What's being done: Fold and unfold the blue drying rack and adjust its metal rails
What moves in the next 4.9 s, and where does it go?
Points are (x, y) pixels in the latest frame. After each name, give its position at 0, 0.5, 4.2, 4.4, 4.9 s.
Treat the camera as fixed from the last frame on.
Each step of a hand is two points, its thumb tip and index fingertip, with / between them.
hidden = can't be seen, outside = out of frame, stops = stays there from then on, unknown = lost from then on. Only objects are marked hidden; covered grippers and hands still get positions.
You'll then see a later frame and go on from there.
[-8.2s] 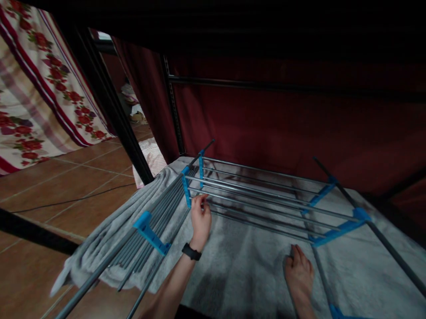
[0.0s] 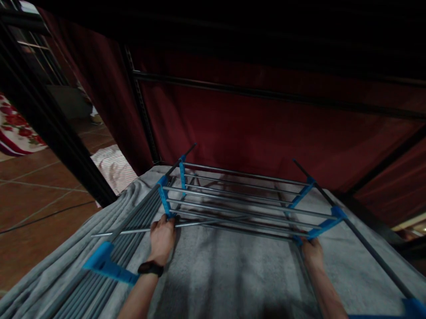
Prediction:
gray metal rod: (180, 225) (180, 224) (227, 271) stops
left hand: (171, 227)/(174, 223) (171, 225)/(174, 220) (199, 271)/(204, 267) (200, 272)/(204, 270) (205, 274)/(204, 268)

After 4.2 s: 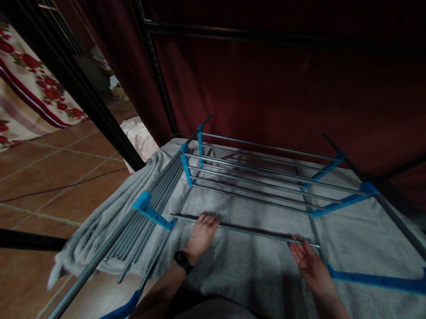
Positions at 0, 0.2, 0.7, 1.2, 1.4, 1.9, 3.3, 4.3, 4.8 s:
gray metal rod: (241, 229) (243, 229) (241, 229) (241, 232) (242, 234) (241, 236) (245, 240) (241, 239) (241, 240)
left hand: (217, 226)/(221, 224) (218, 227)/(221, 226) (222, 228)/(221, 225) (221, 230)/(222, 228) (223, 233)/(224, 229) (224, 236)/(225, 232) (230, 240)/(232, 236) stops

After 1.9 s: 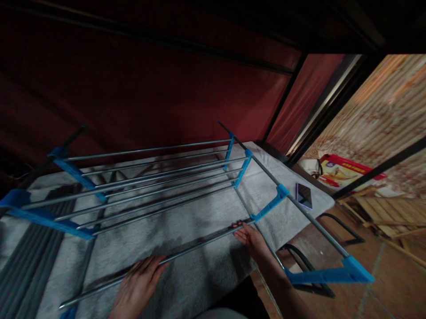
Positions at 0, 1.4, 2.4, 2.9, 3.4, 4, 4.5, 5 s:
gray metal rod: (183, 251) (188, 251) (186, 252) (186, 254) (189, 255) (187, 255) (189, 255) (192, 253)
left hand: (163, 267)/(166, 260) (171, 266)/(175, 259) (170, 267)/(176, 257) (171, 269)/(177, 259) (173, 272)/(176, 263) (163, 274)/(173, 256) outside/(116, 316) outside
right hand: (243, 223)/(240, 225) (258, 227)/(261, 226) (256, 223)/(257, 225) (256, 223)/(259, 225) (244, 240)/(244, 233) (202, 257)/(194, 252) stops

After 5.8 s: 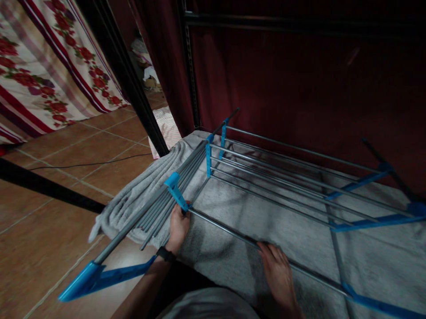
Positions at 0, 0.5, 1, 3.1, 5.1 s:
gray metal rod: (254, 242) (254, 242) (254, 243) (255, 240) (258, 231)
left hand: (188, 211)/(189, 205) (187, 213)/(189, 204) (188, 213)/(190, 205) (191, 208)/(188, 204) (197, 202)/(194, 199)
right hand: (263, 256)/(256, 246) (262, 256)/(256, 247) (262, 257)/(256, 246) (358, 303)/(365, 297) (349, 275)/(354, 275)

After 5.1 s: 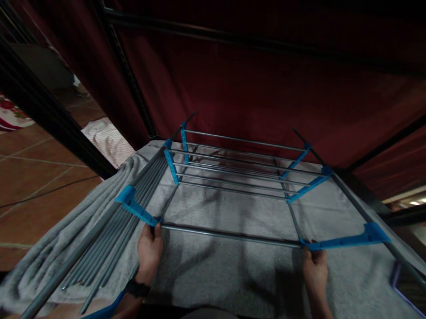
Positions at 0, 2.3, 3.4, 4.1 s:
left hand: (159, 225)/(157, 222) (159, 231)/(149, 222) (199, 237)/(199, 235) (199, 237)/(200, 235)
right hand: (306, 248)/(310, 245) (298, 259)/(316, 251) (257, 248)/(256, 242) (256, 247)/(256, 240)

